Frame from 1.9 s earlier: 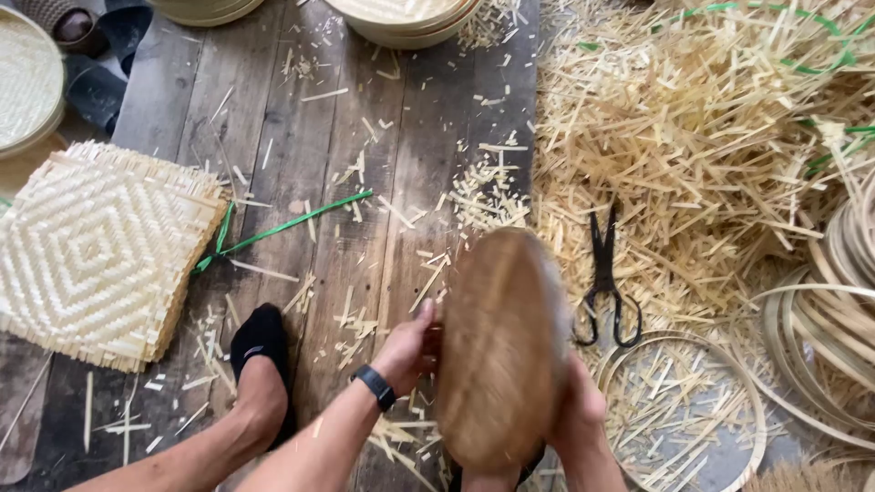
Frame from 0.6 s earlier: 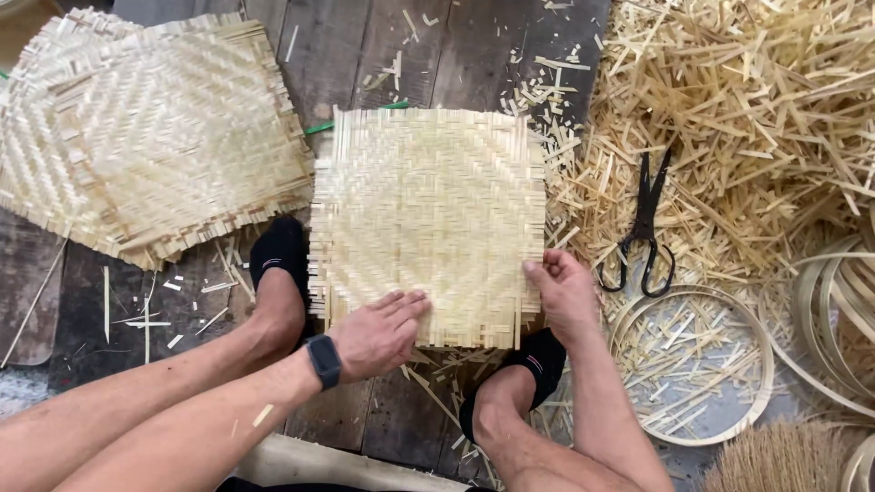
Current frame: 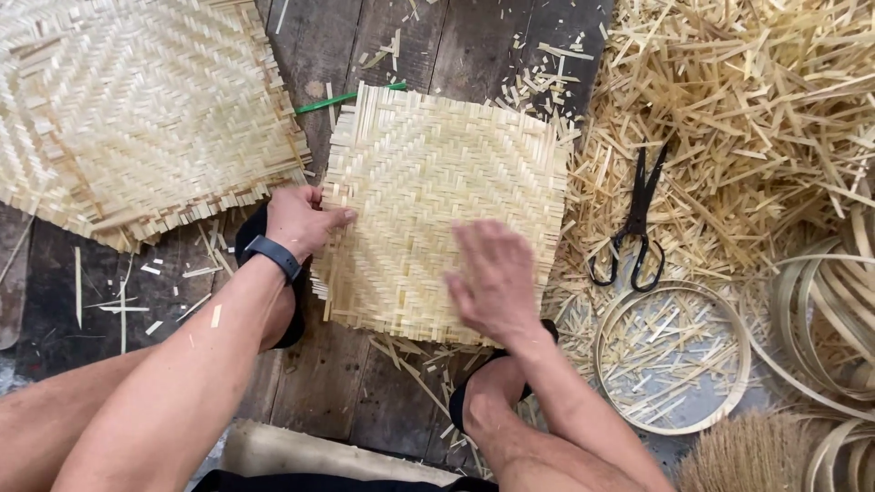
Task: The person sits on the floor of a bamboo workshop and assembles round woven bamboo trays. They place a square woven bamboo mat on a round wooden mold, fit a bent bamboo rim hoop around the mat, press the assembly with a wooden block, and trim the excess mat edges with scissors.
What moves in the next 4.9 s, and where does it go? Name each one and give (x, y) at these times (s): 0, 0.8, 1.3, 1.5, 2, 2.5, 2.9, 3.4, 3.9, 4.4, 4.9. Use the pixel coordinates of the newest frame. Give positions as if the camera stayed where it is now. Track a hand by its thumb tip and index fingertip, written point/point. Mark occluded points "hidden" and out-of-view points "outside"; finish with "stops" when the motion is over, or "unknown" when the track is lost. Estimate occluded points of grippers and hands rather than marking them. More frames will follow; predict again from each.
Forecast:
bamboo rim hoop: (671, 357) (671, 357) (684, 360) (683, 362) (826, 348) (512, 145) (465, 183) (449, 328) (484, 321) (476, 181) (437, 184)
left hand: (352, 214)/(339, 210) (346, 221)/(331, 208) (350, 221)/(332, 208) (351, 219)/(328, 199) (359, 186)/(294, 141) (341, 127)/(396, 138) (305, 120)/(332, 140) (383, 168)/(385, 211) (405, 170)/(403, 215) (322, 129)/(345, 164) (294, 142)/(316, 179)
right hand: (455, 270)/(473, 222) (428, 296)/(437, 243) (606, 357)/(626, 357) (618, 390)/(620, 387) (847, 463)/(817, 455) outside (692, 154)/(623, 175) (559, 203)/(629, 127) (510, 177)/(568, 213) (662, 158)/(616, 197) (597, 221)/(594, 185)

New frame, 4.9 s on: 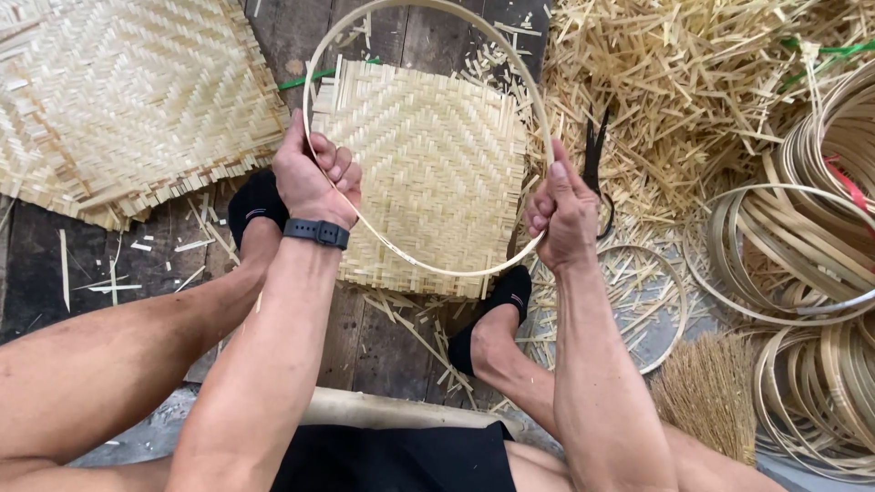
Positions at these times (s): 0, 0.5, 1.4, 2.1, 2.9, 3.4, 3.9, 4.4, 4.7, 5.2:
woven bamboo mat: (421, 178) (421, 178) (421, 178) (431, 181) (424, 197) (416, 207) (431, 164) (432, 183) (427, 191) (432, 186)
bamboo rim hoop: (428, 137) (420, 181) (420, 189) (428, 193) (423, 203) (415, 213) (430, 166) (431, 186) (425, 196) (428, 194)
left hand: (289, 115)/(312, 147) (322, 169)/(314, 162) (332, 195)/(324, 191) (435, 112)/(434, 99) (433, 106)/(419, 125) (434, 112)/(411, 128) (314, 92)/(332, 106) (365, 178)/(355, 172) (412, 191)/(357, 157) (400, 207)/(368, 153)
right hand: (557, 170)/(551, 143) (509, 187)/(515, 167) (506, 195)/(509, 189) (371, 275)/(381, 219) (492, 123)/(488, 160) (495, 151)/(489, 187) (551, 137)/(521, 156) (520, 192)/(509, 194) (565, 132)/(557, 149) (443, 197)/(459, 141)

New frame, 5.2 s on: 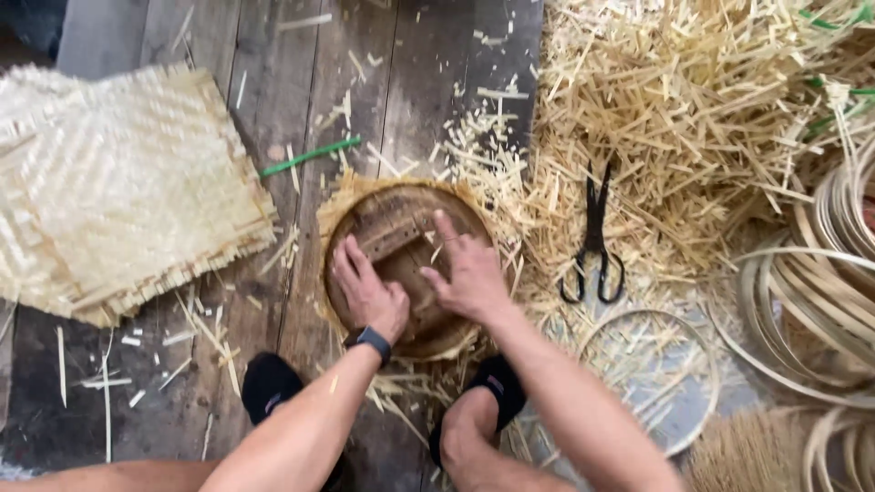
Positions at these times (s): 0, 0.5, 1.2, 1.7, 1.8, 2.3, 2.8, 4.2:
round wooden mold: (413, 269) (421, 270) (421, 270) (428, 256) (424, 258) (424, 258) (429, 258) (423, 269)
woven bamboo mat: (413, 267) (420, 267) (420, 266) (427, 255) (423, 256) (422, 256) (427, 259) (421, 270)
bamboo rim hoop: (413, 269) (421, 270) (421, 270) (428, 256) (424, 258) (424, 258) (429, 258) (423, 269)
black scissors: (593, 242) (593, 242) (579, 245) (548, 292) (533, 277) (512, 235) stops
left hand: (386, 282)/(345, 234) (391, 281)/(369, 225) (384, 255)/(404, 201) (475, 293)/(443, 244) (466, 309)/(452, 255) (437, 310)/(463, 253) (416, 310)/(466, 271) (407, 336)/(442, 279)
right hand: (430, 271)/(442, 212) (468, 277)/(489, 235) (561, 294)/(584, 279) (542, 324)/(567, 336) (523, 301)/(553, 311) (533, 263)/(549, 260) (539, 248)/(555, 260) (549, 247)/(545, 251)

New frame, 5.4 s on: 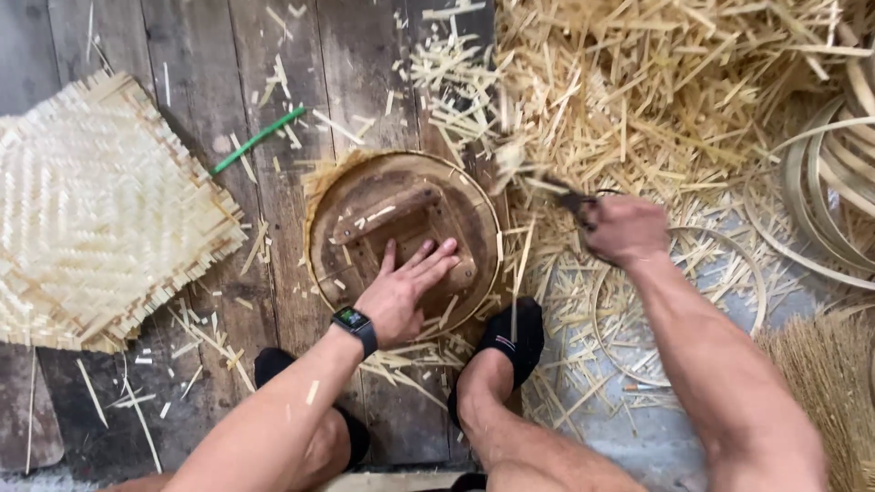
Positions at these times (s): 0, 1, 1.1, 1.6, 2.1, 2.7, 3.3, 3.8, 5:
black scissors: (571, 201) (527, 206) (538, 210) (547, 216) (545, 209) (534, 212) (599, 186) (610, 192) (610, 192)
left hand: (403, 311)/(456, 257) (437, 310)/(433, 250) (431, 315)/(441, 254) (418, 334)/(447, 271) (399, 321)/(436, 285) (425, 317)/(419, 241) (429, 311)/(446, 253) (485, 190)/(473, 181) (316, 232)/(306, 232)
right hand: (590, 212)/(607, 227) (559, 214)/(573, 229) (570, 214)/(591, 228) (574, 225)/(599, 237) (569, 223)/(599, 234) (555, 231)/(586, 233) (594, 223)/(636, 219) (496, 278)/(501, 274) (490, 297)/(498, 285)

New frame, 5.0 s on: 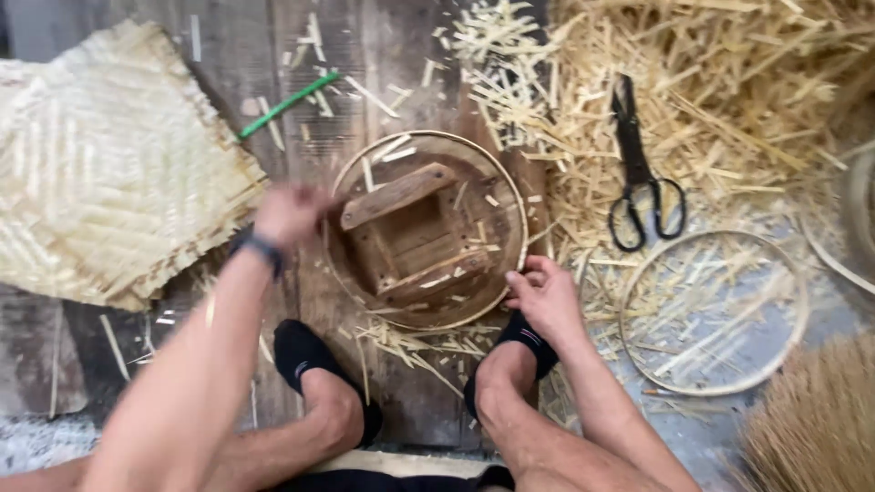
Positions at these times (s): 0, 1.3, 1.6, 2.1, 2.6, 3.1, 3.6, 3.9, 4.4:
round wooden mold: (427, 230) (427, 230) (440, 203) (523, 266) (592, 289) (443, 208) (422, 205) hidden hidden
woven bamboo mat: (126, 164) (126, 164) (126, 164) (126, 164) (126, 164) (126, 164) (95, 162) (424, 223) (418, 207)
bamboo rim hoop: (427, 230) (428, 203) (439, 204) (395, 204) hidden hidden hidden hidden hidden
long thin bamboo offcut strip: hidden (451, 423) (407, 425) stops
left hand: (335, 199)/(323, 199) (414, 399)/(430, 395) (367, 262)/(383, 279) (322, 200)/(338, 210) (385, 41)/(435, 80) (349, 193)/(345, 195) (151, 198)/(144, 176) (406, 326)/(436, 307) (341, 227)/(324, 218)
right hand: (510, 278)/(518, 266) (436, 280)/(445, 229) (426, 288)/(447, 246) (618, 347)/(582, 272) (681, 376)/(631, 309) (524, 230)/(517, 216) (552, 235)/(563, 222) (531, 228)/(524, 231) (484, 224)/(541, 188)

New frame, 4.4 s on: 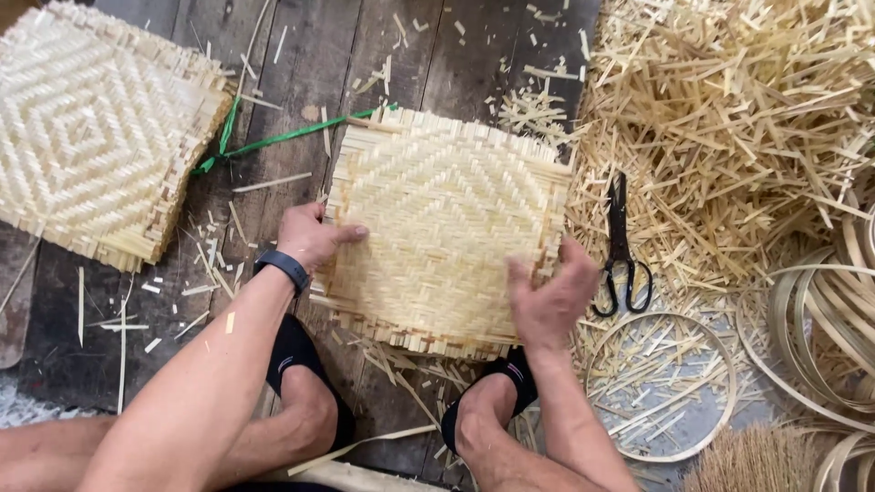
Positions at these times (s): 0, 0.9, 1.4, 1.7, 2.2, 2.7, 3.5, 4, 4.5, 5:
woven bamboo mat: (444, 232) (451, 228) (435, 215) (444, 216) stops
bamboo rim hoop: (660, 385) (660, 385) (669, 386) (769, 376) (558, 190) (427, 176) (454, 257) (469, 188) (444, 241) (435, 235)
left hand: (363, 234)/(346, 223) (360, 225)/(344, 219) (371, 218)/(342, 197) (383, 200)/(325, 162) (369, 139)/(406, 147) (299, 119)/(325, 134) (319, 141)/(315, 180) (311, 179)/(335, 218) (311, 164)/(332, 190) (334, 173)/(344, 177)
right hand: (500, 260)/(551, 242) (433, 290)/(449, 239) (598, 396)/(602, 400) (833, 428)/(799, 435) (840, 159)/(806, 144) (645, 209)/(636, 176) (671, 206)/(662, 267) (663, 222)/(621, 227) (627, 225)/(586, 227) (554, 242)/(566, 230)

